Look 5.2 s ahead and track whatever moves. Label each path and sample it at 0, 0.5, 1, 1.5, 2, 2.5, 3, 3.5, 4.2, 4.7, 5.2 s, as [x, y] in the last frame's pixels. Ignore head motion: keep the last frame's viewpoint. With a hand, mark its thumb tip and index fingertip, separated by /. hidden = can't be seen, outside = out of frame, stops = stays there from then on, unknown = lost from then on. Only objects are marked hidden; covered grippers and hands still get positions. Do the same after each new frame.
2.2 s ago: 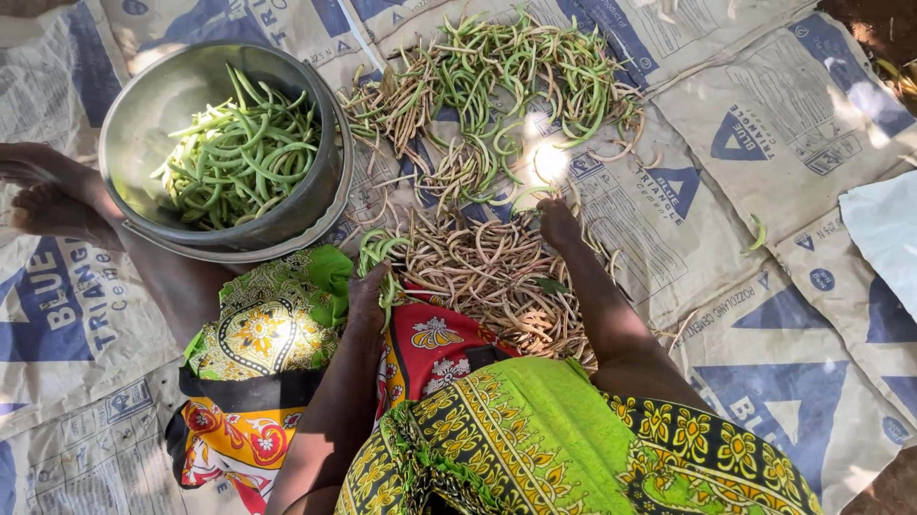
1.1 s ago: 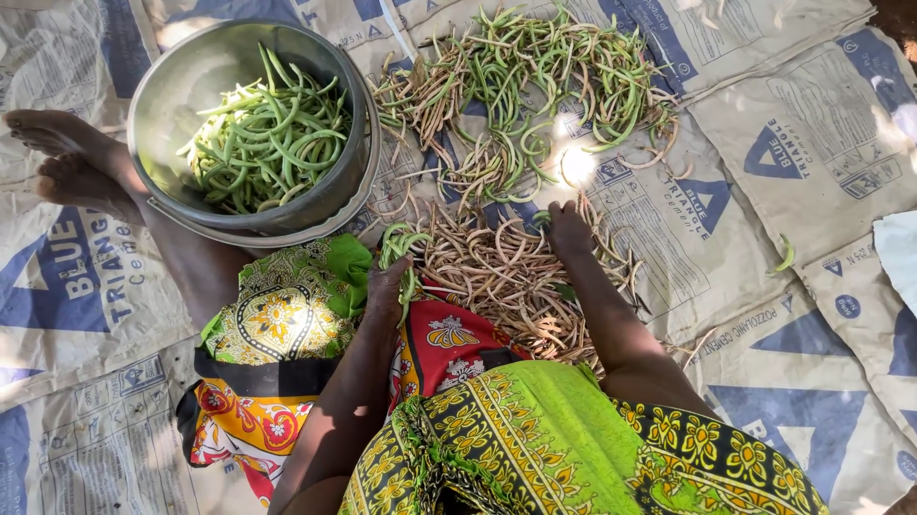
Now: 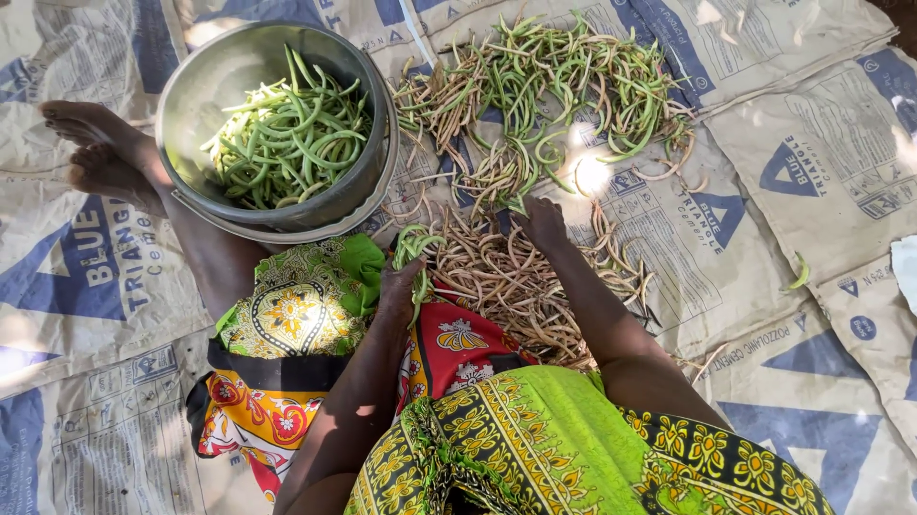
handful of green bean pods: [414, 250] [416, 249] [417, 255] [420, 254] [425, 248] [449, 251] [453, 244] [422, 195] hidden hidden hidden
left hand: [424, 259]/[413, 255] [424, 260]/[413, 256] [424, 264]/[415, 260] [430, 264]/[419, 254] [442, 262]/[428, 251] [460, 265]/[446, 255] [474, 281]/[443, 244] [474, 274]/[435, 238] [415, 273]/[401, 245] [420, 280]/[411, 253] [361, 281]/[385, 277]
right hand: [512, 214]/[522, 203] [523, 231]/[523, 213] [542, 207]/[536, 187] [544, 213]/[555, 199] [535, 206]/[547, 193] [476, 246]/[469, 253] [458, 263]/[448, 261] [443, 191]/[426, 193] [332, 163]/[299, 108] [316, 123]/[308, 82] [338, 161]/[301, 137]

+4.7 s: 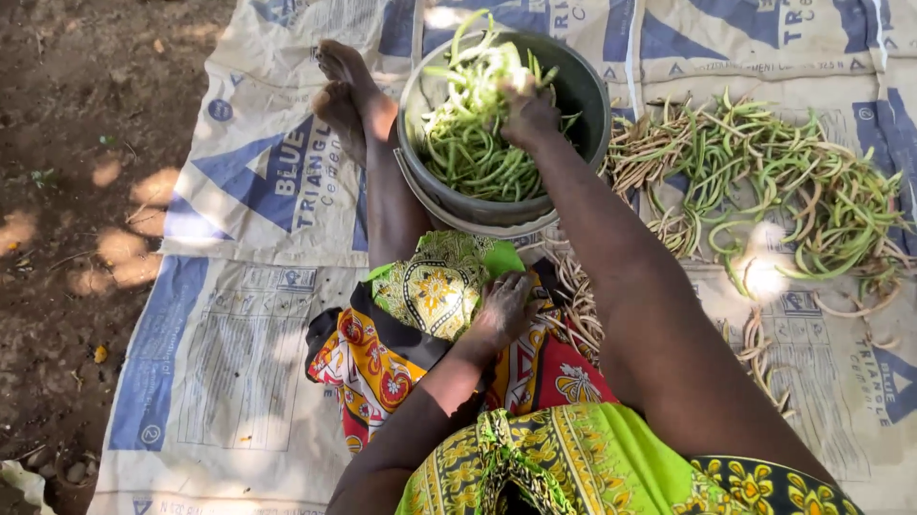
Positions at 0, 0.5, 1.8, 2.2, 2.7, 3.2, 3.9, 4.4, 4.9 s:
pile of dry brown bean pods: [576, 308] [576, 308] [681, 368] [668, 383] [657, 373] [679, 375] [663, 355] [671, 361] [678, 378]
left hand: [533, 308]/[534, 278] [475, 286]/[497, 290] [580, 328]/[588, 322] [581, 327]/[580, 319] [571, 322]/[584, 311] [642, 344]/[651, 340] [601, 349]/[592, 339] [532, 327]/[518, 323] [542, 314]/[524, 312]
right hand: [493, 127]/[501, 88] [502, 170]/[479, 138] [595, 376]/[598, 370] [752, 396]/[763, 388] [691, 378]/[694, 374] [670, 377]/[669, 369] [619, 353]/[630, 326] [539, 328]/[549, 298] [635, 375]/[633, 350]

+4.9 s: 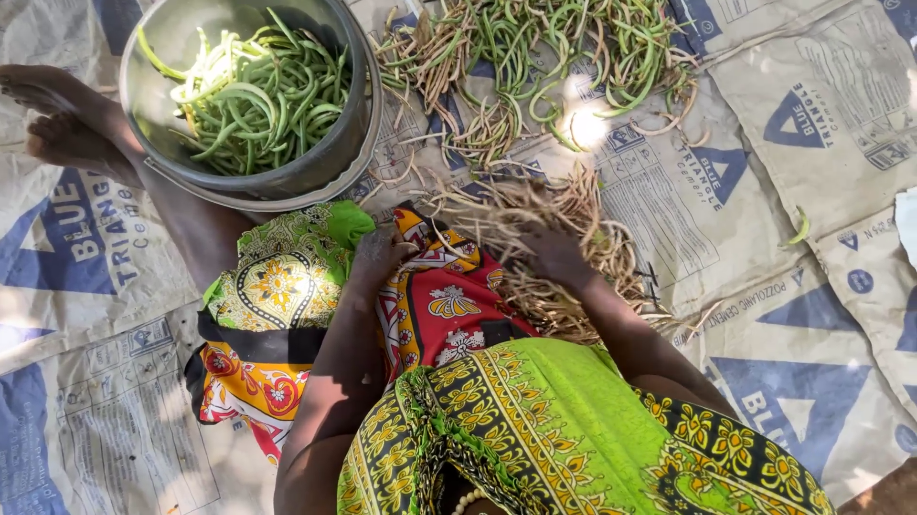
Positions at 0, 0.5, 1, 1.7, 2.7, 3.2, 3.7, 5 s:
pile of dry brown bean pods: [552, 250] [584, 254] [591, 262] [589, 278] [569, 280] stops
small bunch of green bean pods: hidden hidden hidden hidden hidden hidden [503, 184] [418, 221]
left hand: [416, 246]/[398, 251] [428, 237]/[419, 236] [417, 235]/[413, 235] [432, 231]/[431, 227] [437, 227]/[449, 238] [434, 227]/[447, 238] [440, 227]/[453, 240] [427, 221]/[435, 226]
right hand: [526, 262]/[518, 241] [539, 246]/[536, 229] [475, 229]/[480, 216] [481, 242]/[486, 230] [539, 197]/[541, 193] [492, 179]/[501, 169] [508, 187]/[507, 177] [443, 236]/[450, 231]

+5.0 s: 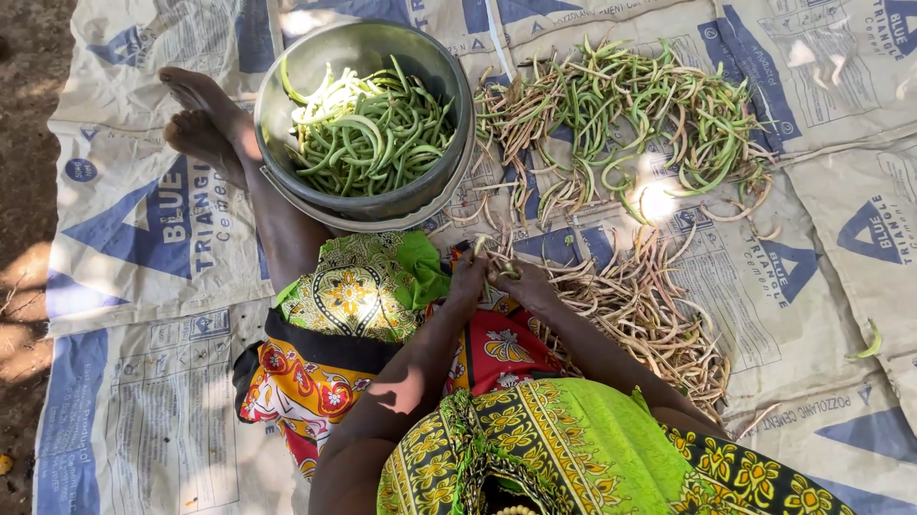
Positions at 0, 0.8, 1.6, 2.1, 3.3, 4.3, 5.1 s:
right hand: [498, 269]/[502, 267] [500, 221]/[507, 216] [532, 212]/[542, 208] [550, 230]/[546, 229] [585, 177]/[587, 177] [562, 185]/[574, 179] [548, 234]/[554, 227]

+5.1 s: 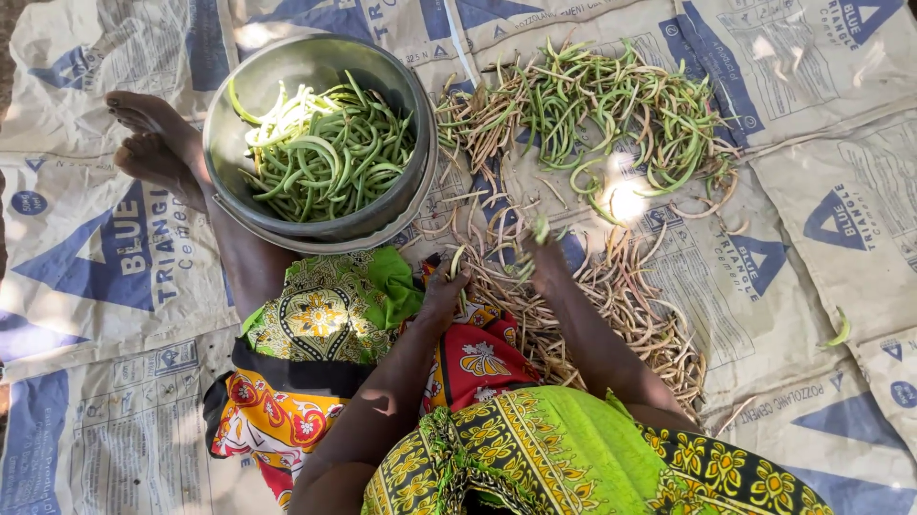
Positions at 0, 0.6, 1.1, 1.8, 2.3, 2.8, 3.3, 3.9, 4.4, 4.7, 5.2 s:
small bunch of green bean pods: [456, 263] [437, 259] stops
left hand: [465, 269]/[468, 270] [462, 263]/[427, 261] [458, 263]/[453, 263] [458, 271]/[454, 275] [456, 266]/[452, 281] [452, 267]/[449, 280] [453, 265]/[450, 280] [455, 263]/[452, 279] [459, 272]/[455, 275] [469, 264]/[445, 262] [455, 267]/[450, 260]
right hand: [525, 239]/[531, 231] [469, 247]/[455, 250] [501, 259]/[503, 257] [500, 250]/[496, 251] [557, 231]/[548, 223] [572, 230]/[578, 225] [565, 228]/[572, 218] [565, 196]/[572, 192] [561, 211]/[562, 203] [530, 245]/[530, 229] [483, 269]/[477, 254]

